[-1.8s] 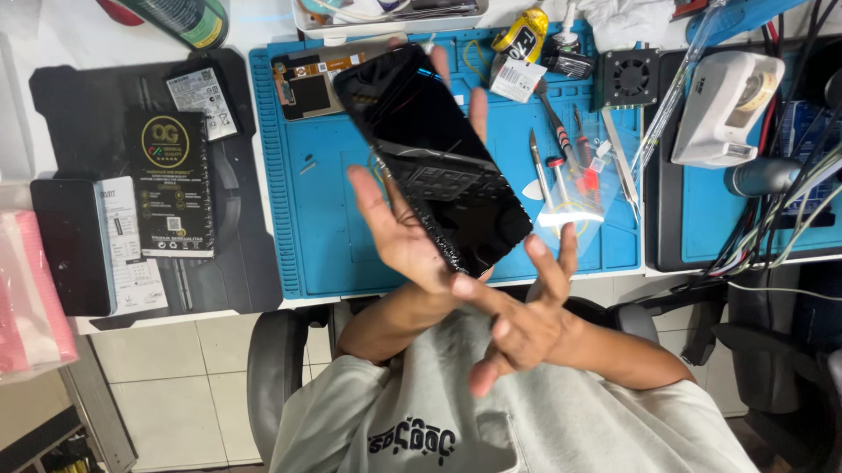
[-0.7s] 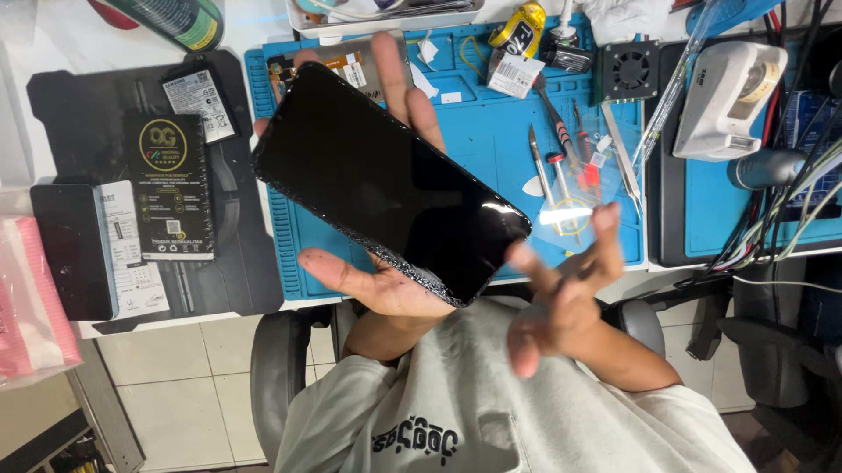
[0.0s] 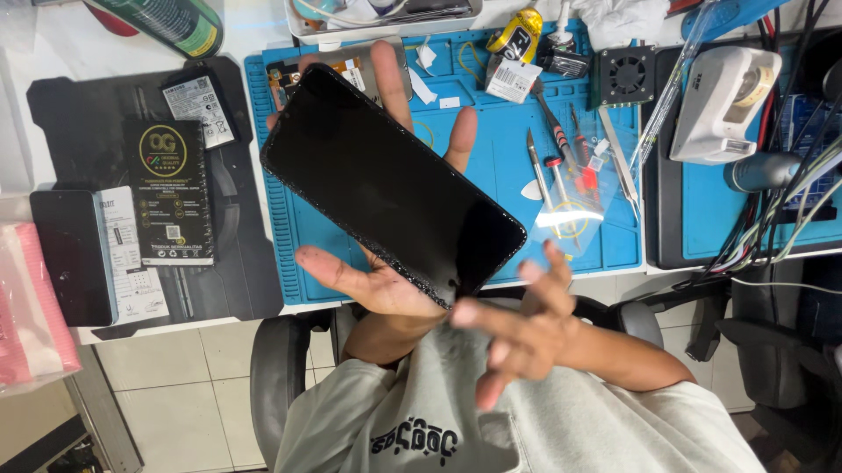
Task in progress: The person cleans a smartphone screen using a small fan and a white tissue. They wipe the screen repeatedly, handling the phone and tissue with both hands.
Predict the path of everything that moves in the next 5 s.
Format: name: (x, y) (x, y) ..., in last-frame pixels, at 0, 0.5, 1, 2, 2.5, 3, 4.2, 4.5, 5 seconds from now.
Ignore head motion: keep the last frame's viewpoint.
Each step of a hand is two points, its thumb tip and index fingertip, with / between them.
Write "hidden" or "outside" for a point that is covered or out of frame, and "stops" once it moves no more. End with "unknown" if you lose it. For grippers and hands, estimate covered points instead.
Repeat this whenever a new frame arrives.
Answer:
black smartphone: (393, 184) (400, 182) (414, 170) (490, 186) (492, 190) (500, 201) (482, 236) stops
left hand: (288, 262)/(285, 97) (285, 247)/(292, 100) (276, 202)/(366, 63) (385, 91)/(557, 91) (398, 83)/(561, 76) (443, 134)/(507, 93) (426, 189)/(509, 105) (423, 182)/(504, 108) (431, 175)/(509, 99)
right hand: (491, 410)/(506, 336) (484, 416)/(487, 354) (508, 415)/(514, 362) (534, 411)/(513, 343) (544, 385)/(548, 304) (575, 359)/(597, 267) (557, 405)/(534, 359) (583, 368)/(585, 304) (613, 340)/(646, 255)

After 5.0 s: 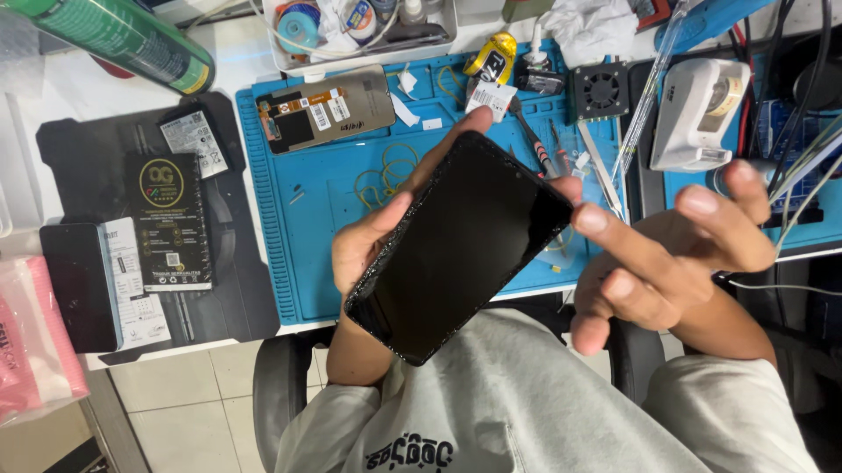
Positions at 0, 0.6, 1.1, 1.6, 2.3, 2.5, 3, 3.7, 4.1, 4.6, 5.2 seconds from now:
black smartphone: (459, 247) (460, 237) (459, 212) (456, 212) (452, 227) (454, 228) (451, 223) (460, 286) (460, 288) (456, 289) (462, 294)
left hand: (402, 197)/(475, 119) (408, 184)/(469, 135) (408, 163)/(455, 137) (410, 152)/(464, 86) (405, 180)/(451, 118) (403, 173)/(452, 122) (400, 166)/(453, 110) (393, 259)/(466, 184) (398, 262)/(467, 191) (398, 257)/(471, 183) (408, 260)/(491, 187)
right hand: (592, 345)/(606, 261) (604, 296)/(644, 206) (524, 357)/(504, 288) (498, 414)/(460, 357) (527, 344)/(521, 275) (570, 303)/(597, 224) (547, 331)/(547, 263) (619, 381)/(648, 299) (620, 422)/(632, 327) (612, 423)/(607, 318) (631, 434)/(622, 332)

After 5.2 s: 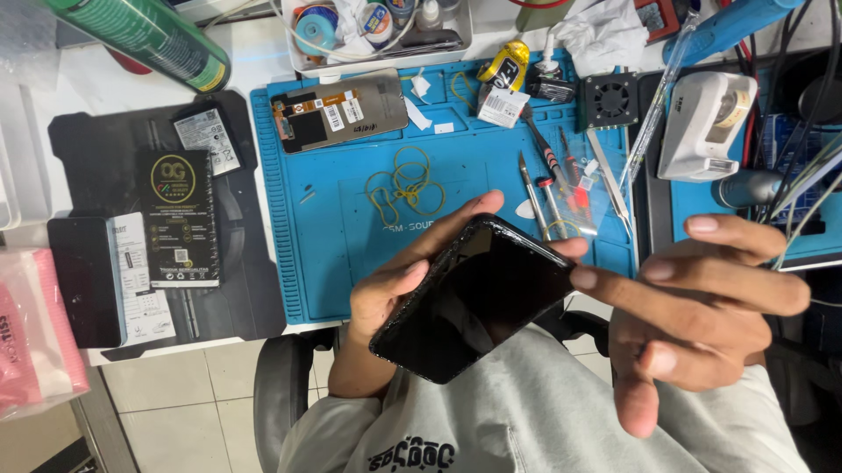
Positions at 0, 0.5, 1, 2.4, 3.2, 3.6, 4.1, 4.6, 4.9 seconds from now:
black smartphone: (472, 297) (476, 297) (474, 297) (462, 284) (444, 233) (385, 206) (420, 226) (427, 264) (429, 255)
left hand: (419, 262)/(503, 191) (423, 260)/(507, 194) (420, 265)/(502, 199) (407, 236)/(483, 164) (386, 204)/(416, 126) (324, 234)/(339, 172) (325, 294)/(347, 217) (352, 284)/(368, 266) (361, 274)/(362, 271)
right hand: (639, 438)/(637, 337) (657, 441)/(634, 320) (657, 439)/(653, 329) (576, 394)/(593, 304) (522, 355)/(523, 259) (504, 314)/(542, 219) (581, 232)/(551, 176) (517, 262)/(565, 195) (587, 183)/(625, 120)

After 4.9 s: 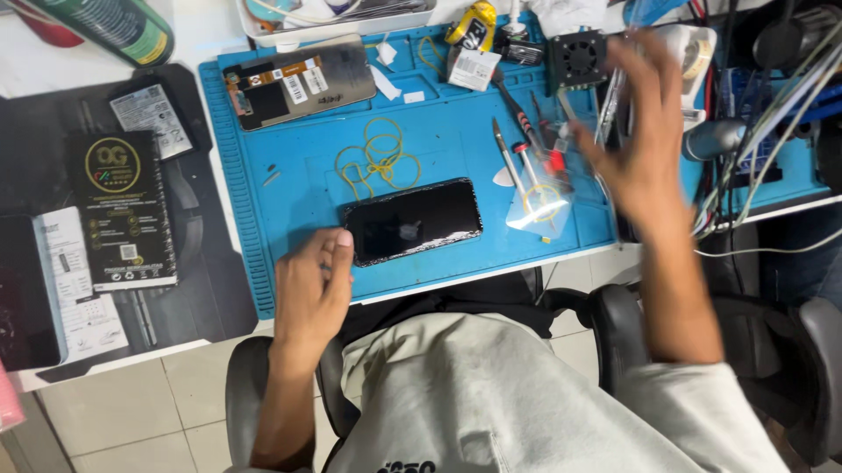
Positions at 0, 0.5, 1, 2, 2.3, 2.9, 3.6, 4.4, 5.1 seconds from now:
small square gray fan: (578, 59) (583, 58) (545, 112) (395, 182) (411, 187) (454, 199) stops
left hand: (350, 235)/(349, 238) (335, 190)/(335, 243) (418, 196)/(370, 107) (404, 220)/(385, 150) (411, 221)/(401, 155) (447, 233)/(446, 164) (440, 237)/(440, 174) (435, 234)/(434, 167) (437, 233)/(433, 167)
right hand: (571, 130)/(609, 50) (589, 95)/outside (542, 154)/(541, 37) (461, 145)/outside (473, 100)/outside (462, 91)/outside outside outside outside

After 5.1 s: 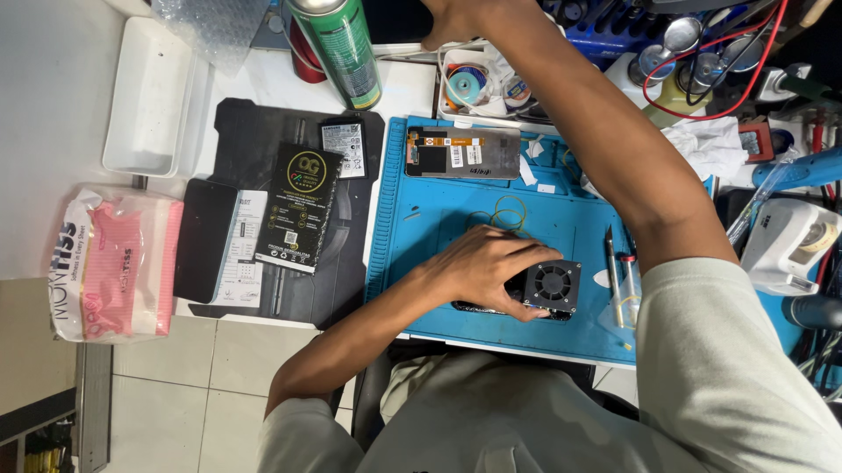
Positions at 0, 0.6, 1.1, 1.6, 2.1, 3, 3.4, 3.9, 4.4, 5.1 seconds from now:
small square gray fan: (553, 285) (549, 285) (572, 287) (598, 253) (498, 270) (552, 274) (564, 290) (559, 290) (519, 277) (618, 291)
left hand: (539, 314)/(555, 258) (538, 314)/(555, 258) (561, 316)/(576, 257) (583, 288)/(595, 227) (497, 302)/(499, 243) (544, 308)/(559, 249) (554, 323)/(570, 263) (547, 322)/(563, 262) (514, 310)/(523, 250) (603, 326)/(622, 265)
right hand: (428, 48)/(432, 14) (424, 44)/(445, 20) (482, 115)/(493, 41) (634, 226)/(652, 189) (666, 269)/(671, 269) (643, 270)/(655, 271) (656, 265)/(657, 255) (670, 261)/(669, 247) (669, 256)/(667, 251) (679, 246)/(672, 244)

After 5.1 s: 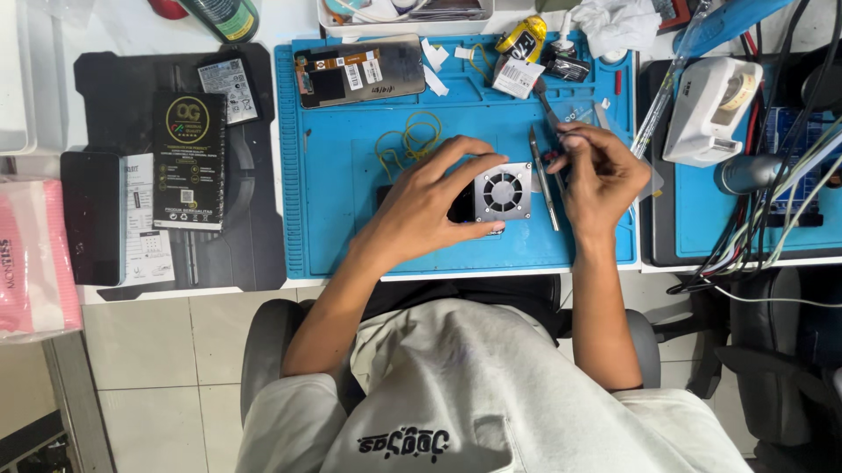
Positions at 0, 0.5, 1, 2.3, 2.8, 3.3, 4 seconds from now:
small square gray fan: (503, 192) (375, 200) (399, 214) (428, 196) (412, 196) (418, 204) (439, 206)
left hand: (496, 232)/(500, 163) (379, 234)/(367, 169) (401, 251)/(396, 185) (428, 234)/(425, 163) (415, 232)/(406, 164) (420, 240)/(413, 171) (438, 241)/(435, 176)
right hand: (572, 133)/(566, 133) (549, 141)/(556, 135) (555, 139)/(559, 140) (559, 142)/(557, 125) (571, 117)/(573, 111) (547, 93)/(550, 97) (559, 84)/(553, 77)

